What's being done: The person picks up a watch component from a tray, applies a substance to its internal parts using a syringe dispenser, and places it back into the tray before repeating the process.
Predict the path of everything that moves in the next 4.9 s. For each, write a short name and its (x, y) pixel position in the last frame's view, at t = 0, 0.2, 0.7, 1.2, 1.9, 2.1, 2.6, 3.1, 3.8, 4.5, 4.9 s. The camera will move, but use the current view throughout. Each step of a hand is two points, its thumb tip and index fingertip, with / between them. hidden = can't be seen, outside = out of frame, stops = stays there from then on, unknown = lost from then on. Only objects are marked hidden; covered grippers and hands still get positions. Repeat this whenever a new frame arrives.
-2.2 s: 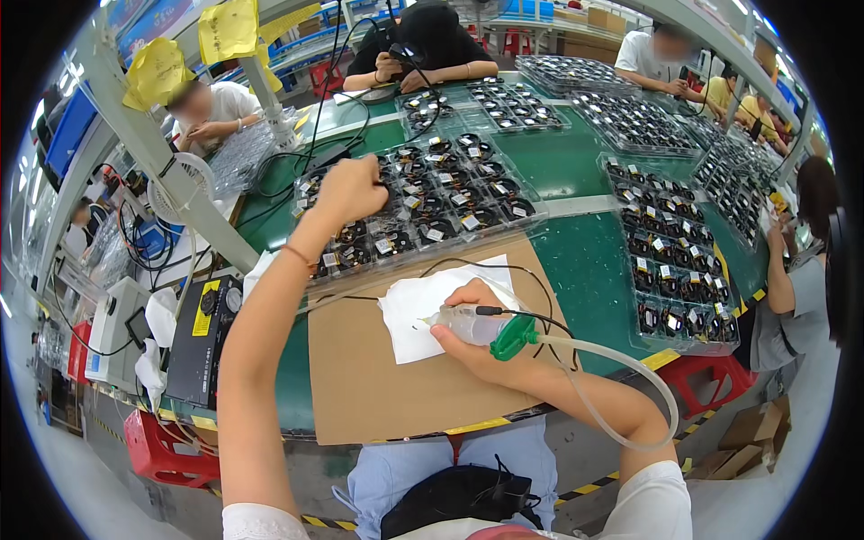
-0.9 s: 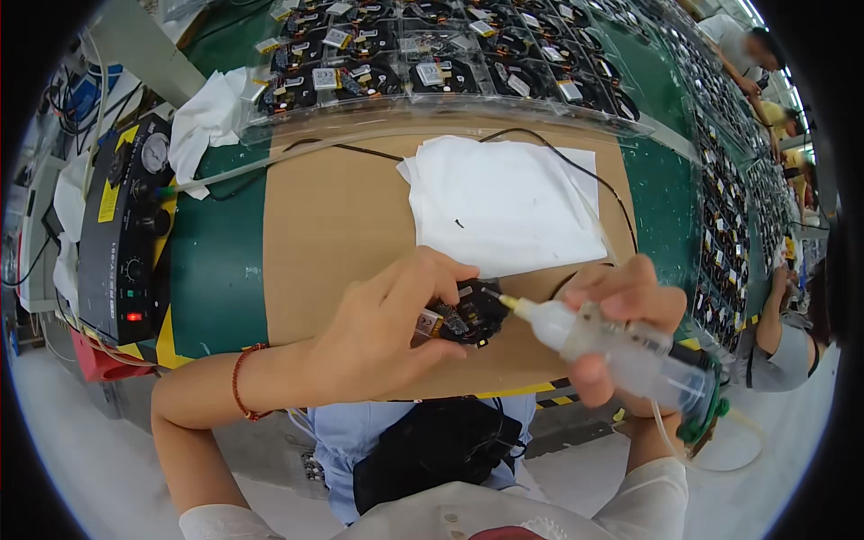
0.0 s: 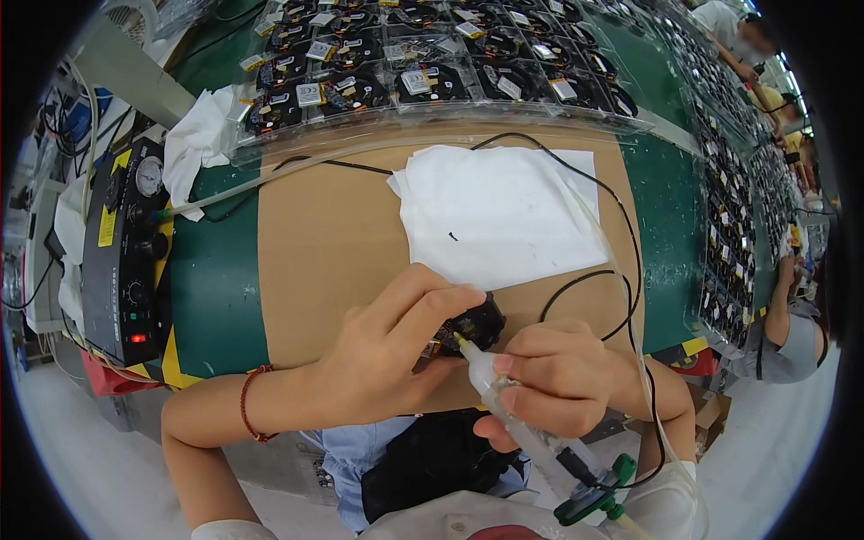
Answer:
clear syringe dispenser with green cap: (532, 429) (523, 431) (516, 431) (518, 431) (513, 429) (512, 429) (519, 431) (541, 421) (583, 381) (592, 369) (592, 367)
right hand: (479, 413)/(509, 397) (475, 419)/(505, 411) (473, 420)/(501, 423) (472, 415)/(505, 418) (469, 427)/(502, 421) (467, 427)/(503, 421) (469, 428)/(506, 417) (485, 412)/(519, 390) (509, 394)/(560, 327) (515, 387)/(570, 316) (517, 388)/(568, 315)

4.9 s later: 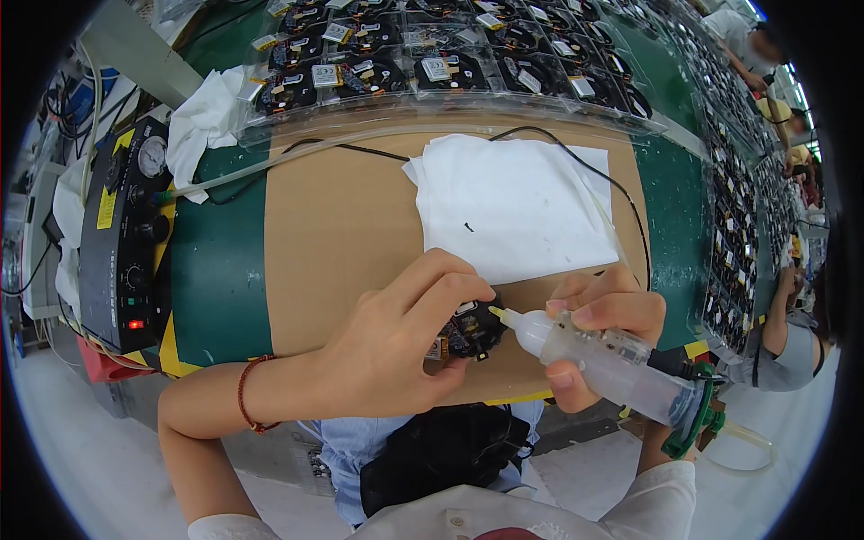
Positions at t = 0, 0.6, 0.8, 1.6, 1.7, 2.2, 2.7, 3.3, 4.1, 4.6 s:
clear syringe dispenser with green cap: (607, 364) (604, 368) (604, 368) (592, 375) (590, 375) (596, 372) (602, 370) (605, 368) (606, 383) (571, 398)
round black watch component with battery: (470, 328) (469, 330) (469, 330) (471, 332) (470, 332) (469, 332) (470, 332) (468, 331) (447, 305) (450, 305)
left hand: (454, 354)/(485, 298) (450, 353)/(486, 298) (453, 352)/(487, 299) (454, 354)/(488, 305) (452, 353)/(486, 303) (454, 354)/(489, 305) (454, 355)/(488, 303) (451, 353)/(485, 302) (448, 317)/(448, 272) (450, 311)/(449, 277)
right hand: (531, 384)/(586, 312) (523, 382)/(580, 315) (524, 384)/(580, 316) (515, 390)/(573, 319) (517, 393)/(572, 324) unknown

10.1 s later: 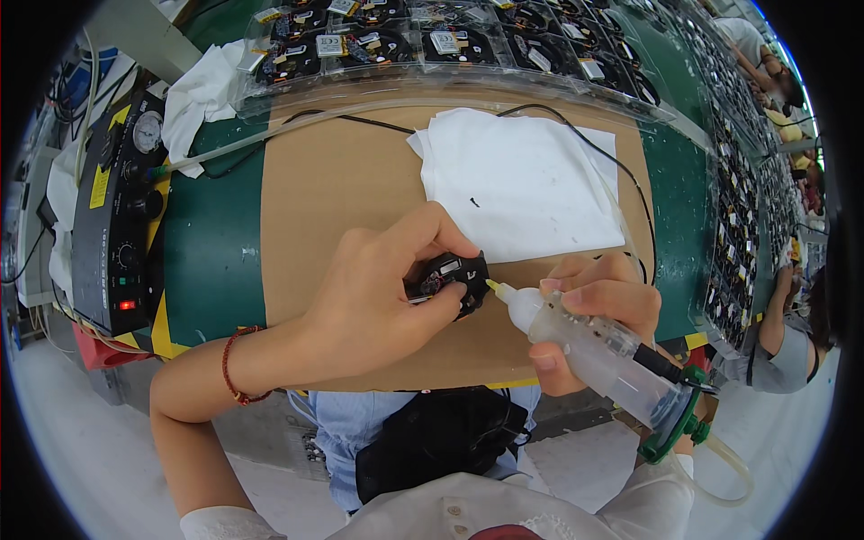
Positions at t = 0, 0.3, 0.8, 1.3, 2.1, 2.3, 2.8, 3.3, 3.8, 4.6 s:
clear syringe dispenser with green cap: (591, 354) (584, 352) (620, 335) (631, 248) (605, 225) (596, 225) (592, 225) (583, 233) (587, 239) (565, 293)
round black watch component with battery: (451, 285) (445, 286) (446, 280) (427, 183) hidden hidden hidden hidden hidden hidden
round black watch component with battery: hidden hidden hidden hidden hidden hidden hidden hidden outside (480, 285)
left hand: (452, 287)/(454, 258) (448, 290)/(452, 259) (449, 286)/(450, 252) (439, 255)/(453, 131) (407, 113)/(409, 98) (408, 153)/(416, 143) (431, 86)/(422, 82) outside outside (468, 267)/(456, 248)
right hand: (516, 357)/(575, 292) (509, 358)/(568, 292) (547, 364)/(608, 288) (575, 219)/(610, 194) (544, 208)/(584, 181) (541, 211)/(578, 180) (537, 218)/(574, 185) (527, 223)/(571, 193) (530, 222)/(572, 193) (503, 262)/(542, 234)

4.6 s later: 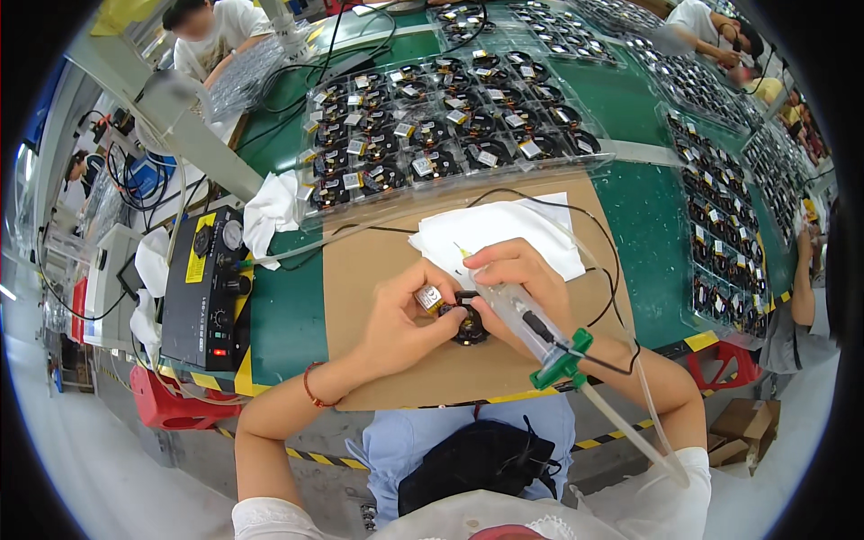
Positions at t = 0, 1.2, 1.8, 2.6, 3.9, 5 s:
clear syringe dispenser with green cap: (520, 315) (517, 321) (587, 281) (532, 367) (525, 379) (515, 380)
round black watch component with battery: (464, 320) (480, 309) (472, 330) (469, 333) (471, 331) (469, 325)
left hand: (460, 312)/(448, 300) (459, 335)/(462, 316) (467, 359)/(458, 312) (462, 353)/(461, 312) (465, 354)/(465, 309) (471, 352)/(453, 308)
right hand: (478, 304)/(485, 277) (490, 301)/(481, 279) (537, 277)/(560, 233) (482, 384)/(499, 333) (481, 389)/(497, 344) (480, 388)/(498, 350)

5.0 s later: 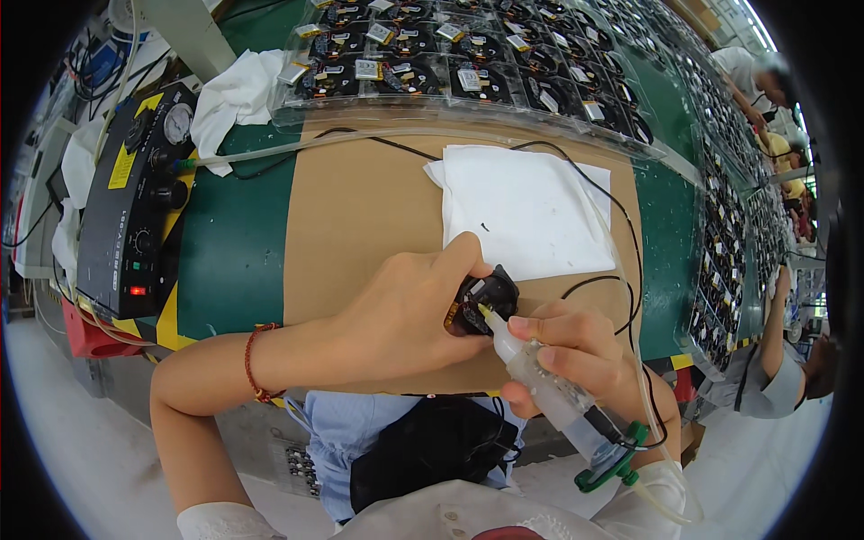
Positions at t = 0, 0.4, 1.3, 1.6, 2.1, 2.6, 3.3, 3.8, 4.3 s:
clear syringe dispenser with green cap: (553, 393) (547, 393) (555, 392) (567, 383) (605, 353) stops
left hand: (479, 334)/(472, 275) (483, 332)/(470, 275) (476, 335)/(469, 275) (470, 337)/(471, 275) (467, 342)/(472, 280) (465, 341)/(470, 278) (465, 337)/(472, 280) (464, 351)/(476, 283) (467, 346)/(483, 285)
right hand: (496, 390)/(545, 354) (494, 390)/(542, 357) (498, 391)/(545, 356) (507, 388)/(553, 340) (530, 378)/(584, 299) (536, 369)/(593, 292) (555, 359)/(599, 294) (541, 361)/(595, 290) (544, 366)/(596, 300)

